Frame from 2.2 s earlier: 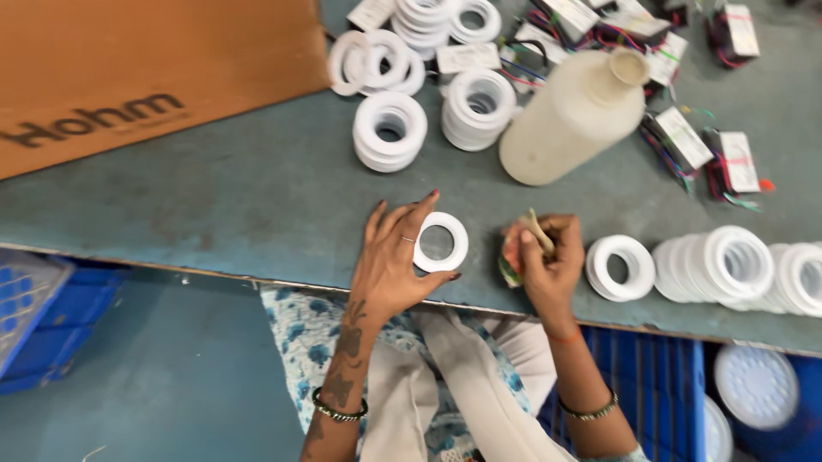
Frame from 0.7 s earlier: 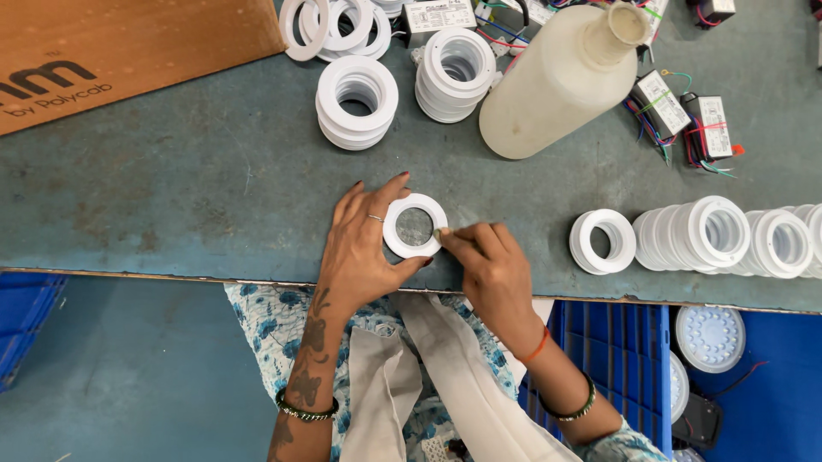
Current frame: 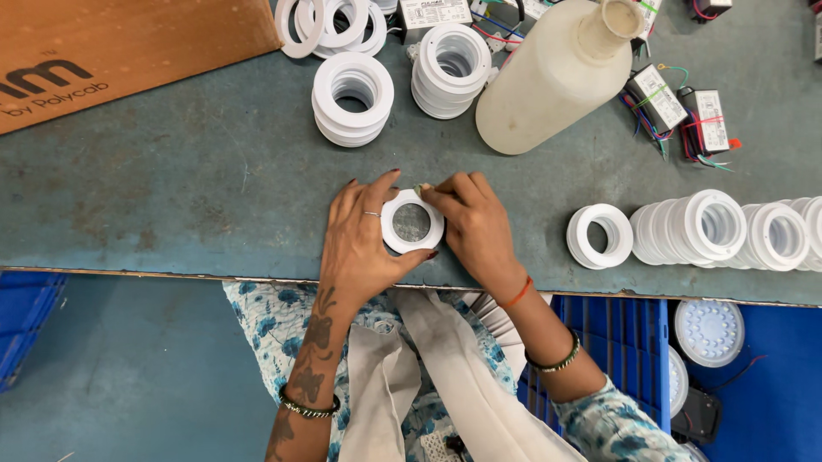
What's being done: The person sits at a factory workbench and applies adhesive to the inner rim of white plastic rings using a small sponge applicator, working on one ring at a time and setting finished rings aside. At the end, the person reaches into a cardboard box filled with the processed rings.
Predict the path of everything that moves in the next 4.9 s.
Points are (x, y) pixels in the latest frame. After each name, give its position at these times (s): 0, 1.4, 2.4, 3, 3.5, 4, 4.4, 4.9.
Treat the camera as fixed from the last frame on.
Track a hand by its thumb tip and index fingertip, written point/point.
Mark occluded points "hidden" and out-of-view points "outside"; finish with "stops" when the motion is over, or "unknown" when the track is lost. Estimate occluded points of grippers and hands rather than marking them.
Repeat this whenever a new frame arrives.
white plastic ring: (412, 222) (411, 224) (405, 222) (403, 221) (394, 207) (404, 220) stops
small yellowish sponge applicator: (423, 191) (427, 205) (428, 218) (429, 225) (437, 190) (431, 229) (426, 205) (409, 187)
left hand: (430, 252)/(393, 170) (426, 256)/(391, 168) (424, 256)/(390, 165) (422, 254)/(386, 166) (423, 247)/(372, 161) (422, 252)/(380, 167) (423, 258)/(384, 171) (416, 255)/(390, 165)
right hand: (439, 211)/(423, 190) (452, 229)/(426, 204) (450, 244)/(426, 216) (457, 253)/(426, 224) (464, 202)/(438, 188) (460, 256)/(428, 226) (452, 230)/(421, 203) (426, 207)/(405, 187)

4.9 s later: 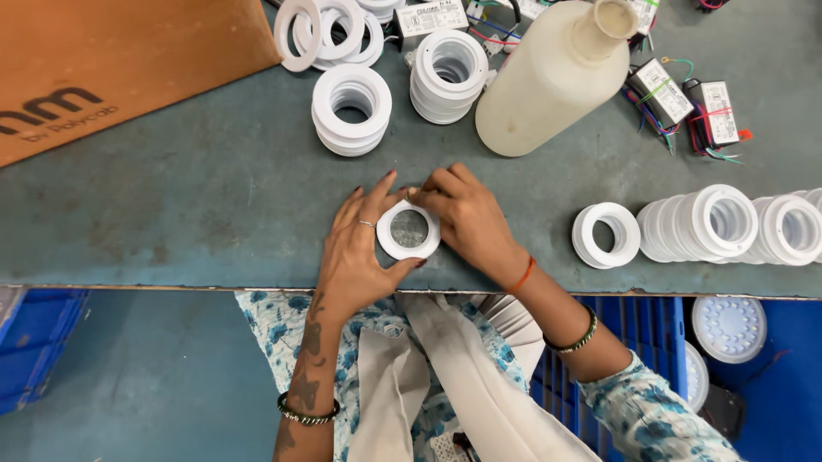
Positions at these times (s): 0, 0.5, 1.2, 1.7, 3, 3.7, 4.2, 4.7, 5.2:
small yellowish sponge applicator: (412, 193) (434, 228) (421, 220) (432, 230) (426, 207) (451, 167) (431, 236) (427, 232) (439, 226)
left hand: (422, 260)/(392, 172) (426, 256)/(403, 193) (428, 260)/(393, 182) (428, 259)/(389, 179) (423, 252)/(392, 188) (418, 255)/(401, 190) (427, 258)/(401, 198) (424, 255)/(388, 188) (424, 251)/(390, 193)
right hand: (431, 211)/(409, 193) (446, 236)/(432, 220) (449, 226)/(422, 216) (444, 236)/(427, 222) (444, 211)/(424, 199) (448, 172)/(442, 162) (447, 239)/(431, 227) (443, 235)/(428, 225) (439, 228)/(435, 219)

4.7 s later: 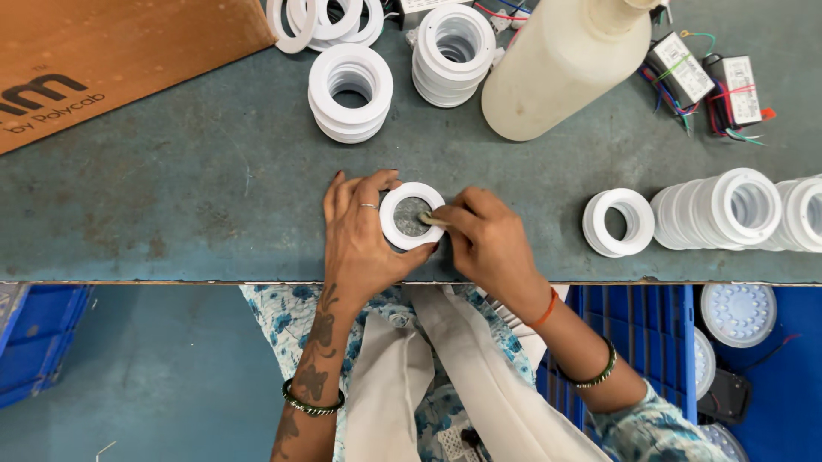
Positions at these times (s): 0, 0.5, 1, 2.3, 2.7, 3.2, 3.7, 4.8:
small yellowish sponge applicator: (433, 221) (446, 214) (421, 200) (445, 201) (461, 214) (452, 221) (487, 178) (445, 179)
left hand: (430, 244)/(392, 175) (431, 240)/(394, 180) (432, 241)/(398, 179) (437, 254)/(395, 164) (436, 254)/(399, 167) (438, 255)/(401, 164) (442, 253)/(387, 154) (435, 255)/(399, 159)
right hand: (450, 223)/(434, 213) (445, 216)/(441, 206) (422, 202)/(415, 190) (447, 206)/(433, 190) (469, 220)/(451, 207) (457, 226)/(444, 211) (473, 179)/(473, 170) (448, 186)/(434, 176)

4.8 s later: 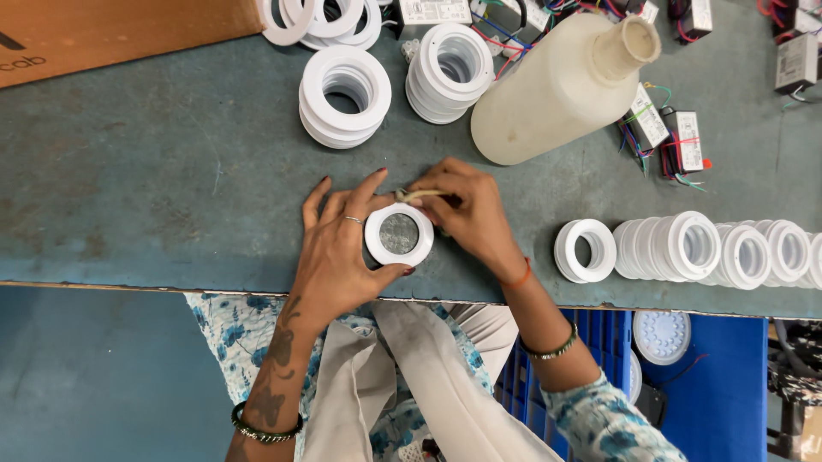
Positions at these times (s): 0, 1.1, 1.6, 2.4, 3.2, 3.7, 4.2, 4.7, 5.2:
small yellowish sponge applicator: (423, 194) (442, 224) (444, 218) (450, 207) (436, 256) (433, 229) (432, 242) (431, 228) (432, 226)
right hand: (425, 201)/(412, 190) (437, 229)/(431, 218) (440, 224)/(431, 213) (440, 214)/(439, 203) (437, 260)/(424, 251) (447, 246)/(432, 229) (457, 263)/(432, 240) (453, 253)/(432, 228) (450, 250)/(432, 225)

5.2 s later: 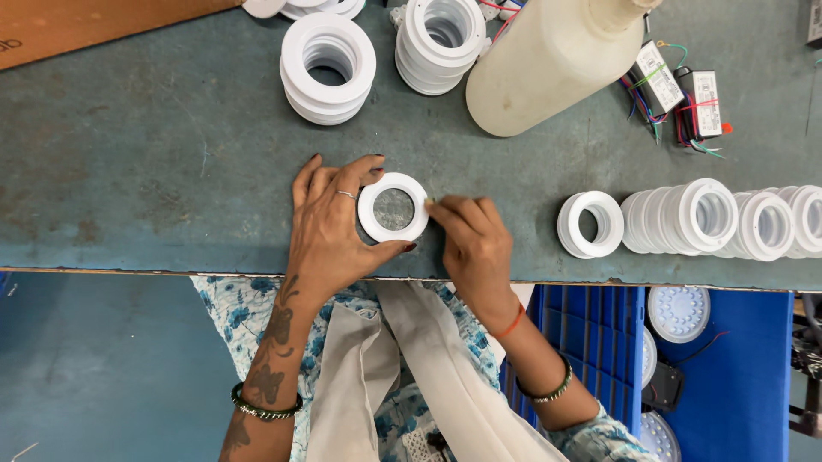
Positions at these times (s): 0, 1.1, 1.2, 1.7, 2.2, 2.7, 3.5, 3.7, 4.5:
white plastic ring: (393, 208) (392, 207) (392, 207) (386, 207) (381, 201) (381, 195) (396, 198) stops
small yellowish sponge applicator: (430, 203) (429, 199) (430, 212) (418, 215) (411, 191) (411, 207) (421, 203) (417, 187) (397, 167)
left hand: (411, 246)/(378, 158) (409, 245)/(376, 158) (410, 244)/(376, 157) (401, 243)/(373, 156) (381, 239)/(380, 164) (392, 227)/(363, 166) (406, 232)/(380, 167) stops
right hand: (450, 227)/(430, 202) (450, 224)/(429, 201) (454, 240)/(430, 214) (439, 250)/(416, 217) (421, 220)/(407, 193) (423, 240)/(407, 212) (447, 238)/(421, 207) (444, 212)/(415, 188) (419, 190)/(399, 169)

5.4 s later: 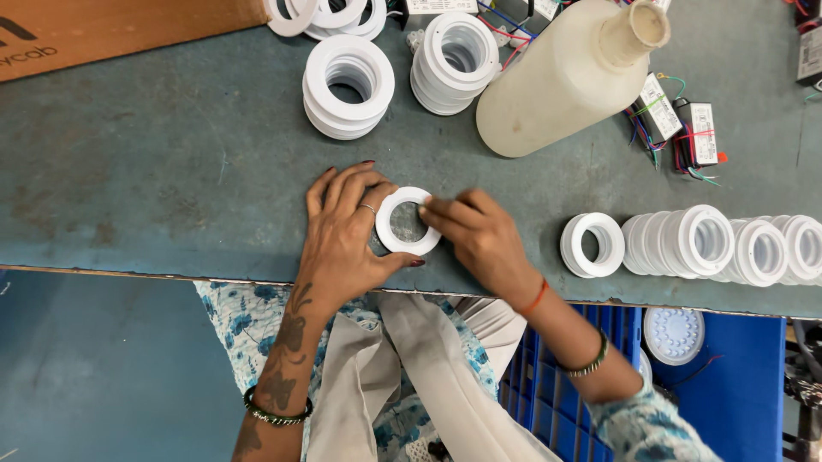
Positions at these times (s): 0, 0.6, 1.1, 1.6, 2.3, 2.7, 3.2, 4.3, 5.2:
white plastic ring: (408, 221) (402, 214) (402, 212) (402, 212) (402, 212) (403, 215) (396, 214) (392, 222) (389, 219)
small yellowish sponge applicator: (426, 201) (497, 164) (481, 219) (466, 267) (468, 218) (421, 192) (426, 244) (419, 229) (407, 198)
left hand: (415, 263)/(393, 192) (408, 241)/(377, 163) (354, 230)/(366, 157) (386, 234)/(366, 167) (399, 258)/(399, 153) (409, 250)/(414, 149) (413, 258)/(403, 148) (397, 256)/(396, 163) (389, 260)/(398, 150)
right hand: (450, 232)/(425, 210) (500, 173)/(491, 158) (390, 256)/(370, 241) (472, 272)/(461, 262) (479, 228)/(466, 216) (449, 221)/(419, 195) (463, 263)/(432, 239) (435, 266)/(414, 229) (442, 222)/(408, 200)

